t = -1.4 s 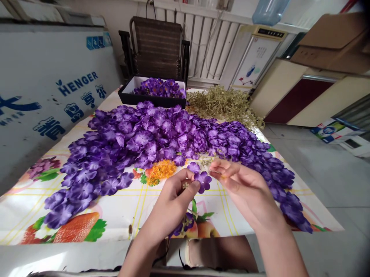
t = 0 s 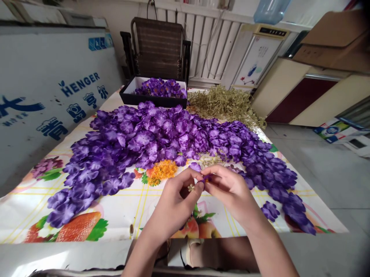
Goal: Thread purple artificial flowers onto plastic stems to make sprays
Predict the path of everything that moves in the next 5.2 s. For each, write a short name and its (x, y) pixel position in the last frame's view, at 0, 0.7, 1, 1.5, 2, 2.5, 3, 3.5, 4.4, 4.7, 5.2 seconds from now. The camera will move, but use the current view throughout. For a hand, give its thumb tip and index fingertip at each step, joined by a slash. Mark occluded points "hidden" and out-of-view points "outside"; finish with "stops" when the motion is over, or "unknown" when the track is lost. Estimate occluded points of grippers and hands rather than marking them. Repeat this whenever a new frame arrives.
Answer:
plastic stem spray with purple flowers: (190, 191) (185, 200) (180, 199) (180, 200) (180, 200) (177, 217) (180, 211) (182, 209) (188, 194) (190, 198) (191, 201)
small purple flower: (203, 179) (215, 182) (219, 180) (217, 173) (216, 177) (209, 183) (206, 184) (202, 178) (210, 187) (206, 192) hidden
large purple flower: (189, 189) (189, 189) (189, 189) (189, 189) (192, 184) (198, 179) (197, 179) (199, 179) (207, 189) (205, 194) (203, 196)
left hand: (203, 182)/(204, 189) (185, 183)/(188, 185) (173, 186)/(178, 185) (177, 187)/(178, 191) (182, 172)/(182, 180) (195, 173)/(190, 187) (198, 178)/(194, 183) (202, 180)/(199, 185) (188, 173)/(192, 179) (197, 180)/(203, 187) (201, 188)/(210, 193)
right hand: (203, 183)/(201, 173) (210, 185)/(215, 176) (215, 180)/(221, 179) (214, 176)/(213, 171) (213, 175)/(214, 174) (204, 184)/(205, 181) (204, 183)/(202, 181) (202, 182)/(205, 179) (212, 185)/(212, 194) (211, 188)/(211, 201) (217, 189)/(212, 204)

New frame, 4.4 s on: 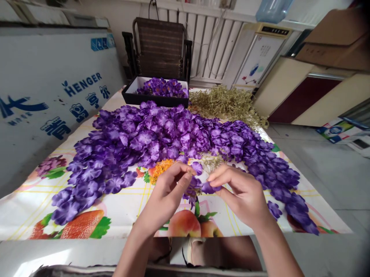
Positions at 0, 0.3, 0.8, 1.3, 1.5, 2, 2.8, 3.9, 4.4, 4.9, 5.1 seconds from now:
plastic stem spray with purple flowers: (191, 192) (193, 197) (193, 199) (198, 209) (201, 211) (200, 218) (203, 211) (205, 194) (211, 202) (196, 220) (196, 219)
large purple flower: (209, 188) (207, 193) (205, 195) (208, 199) (211, 204) (212, 197) (213, 192) (208, 175) hidden hidden hidden
small purple flower: hidden hidden hidden hidden hidden hidden hidden hidden (253, 180) (246, 175) (244, 175)
left hand: (190, 172)/(194, 178) (199, 179)/(206, 186) (203, 187)/(212, 192) (203, 190)/(213, 197) (202, 197)/(215, 205) (207, 197)/(211, 213) (209, 190)/(206, 209) (203, 189)/(204, 191) (202, 180)/(207, 185) (193, 171)/(189, 183) (197, 170)/(193, 183)
right hand: (214, 184)/(214, 192) (213, 187)/(214, 200) (219, 188)/(215, 202) (221, 192)/(220, 207) (224, 196)/(223, 213) (217, 194)/(217, 182) (214, 185)/(216, 192) (208, 170)/(213, 175) (205, 178)/(203, 173) unknown

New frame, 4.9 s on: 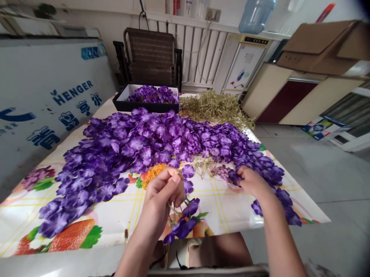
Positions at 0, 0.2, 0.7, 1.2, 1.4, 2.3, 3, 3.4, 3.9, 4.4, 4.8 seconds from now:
plastic stem spray with purple flowers: (182, 219) (183, 218) (182, 231) (182, 229) (181, 234) (169, 208) (143, 202) (149, 206) (158, 213) (163, 220) (164, 222)
small purple flower: (233, 176) (233, 175) (207, 185) (197, 185) (200, 191) hidden hidden hidden (162, 173) (175, 177) (176, 177)
small purple flower: hidden hidden hidden (207, 193) (209, 191) (208, 207) stops
orange plastic stamen: hidden hidden hidden hidden hidden hidden hidden (175, 175) (183, 171) (184, 182) (183, 180)
left hand: (180, 174)/(177, 185) (183, 172)/(180, 186) (205, 184)/(203, 196) (196, 181)/(189, 198) (202, 191)/(200, 204) (157, 165)/(151, 182) (126, 168)/(127, 178) (140, 167)/(135, 189) (168, 174)/(158, 192) (180, 181)/(173, 199) (181, 182)/(176, 199)

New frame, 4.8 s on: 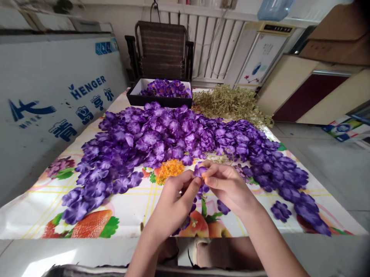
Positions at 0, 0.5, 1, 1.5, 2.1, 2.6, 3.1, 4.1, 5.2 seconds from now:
plastic stem spray with purple flowers: (184, 218) (182, 217) (181, 217) (180, 216) (181, 218) (201, 238) (206, 228) (215, 208) (217, 197)
small purple flower: (200, 172) (204, 173) (205, 174) (217, 167) (226, 165) (224, 181) (226, 182) (237, 190) hidden
large purple flower: (201, 186) (201, 186) (201, 186) (201, 186) (201, 186) (212, 174) (222, 182) (236, 198) (215, 174)
left hand: (200, 178)/(195, 195) (196, 182)/(196, 192) (195, 181)/(196, 192) (187, 174)/(189, 183) (188, 185)/(187, 194) (215, 183)/(214, 199) (218, 189)/(216, 206) (222, 188)/(228, 198) (212, 176)/(219, 168)
right hand: (203, 183)/(207, 176) (206, 178)/(198, 171) (205, 177)/(199, 177) (215, 168)/(221, 168) (224, 166)/(222, 163) (226, 186)/(222, 192) (231, 186)/(236, 194) (231, 190)/(237, 204) (218, 169)/(221, 171)

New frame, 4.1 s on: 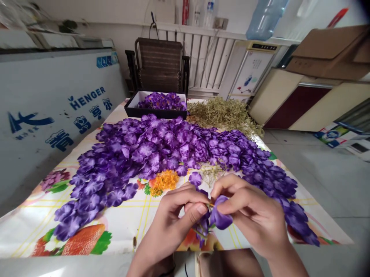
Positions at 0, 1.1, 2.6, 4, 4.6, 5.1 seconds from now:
plastic stem spray with purple flowers: (202, 223) (206, 212) (211, 224) (177, 249) (159, 218) (144, 217)
large purple flower: (220, 214) (204, 189) hidden hidden hidden hidden
left hand: (209, 204)/(214, 213) (202, 191)/(209, 183) (193, 195)/(202, 201) (203, 195)/(197, 204) (143, 176)/(137, 197) (146, 169)/(145, 193)
right hand: (217, 206)/(220, 221) (208, 184)/(210, 186) (201, 188)/(205, 187) (202, 190)/(201, 195) (182, 190)/(172, 188) (178, 192)/(170, 194)

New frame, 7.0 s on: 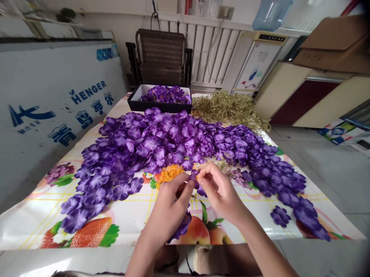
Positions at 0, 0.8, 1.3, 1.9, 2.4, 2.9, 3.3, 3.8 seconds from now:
plastic stem spray with purple flowers: (182, 224) (182, 225) (179, 219) (186, 239) (192, 229) (190, 227) (192, 235) (190, 235)
small purple flower: (194, 178) hidden hidden (225, 180) (229, 168) (226, 195) (224, 191) (215, 189)
large purple flower: (202, 190) (203, 189) (198, 207) (219, 193) (217, 187) (215, 183) (217, 188) (210, 186)
left hand: (194, 180)/(186, 195) (189, 184)/(191, 194) (179, 186)/(183, 185) (212, 198)/(213, 188) (212, 189)/(207, 205) (213, 191)/(204, 197) (220, 199)/(203, 204) (212, 186)/(209, 194)
right hand: (200, 178)/(200, 182) (213, 190)/(205, 193) (205, 204)/(199, 209) (225, 179)/(222, 176) (229, 168)/(229, 166) (227, 195)/(227, 194) (225, 194)/(226, 193) (217, 194)/(218, 194)

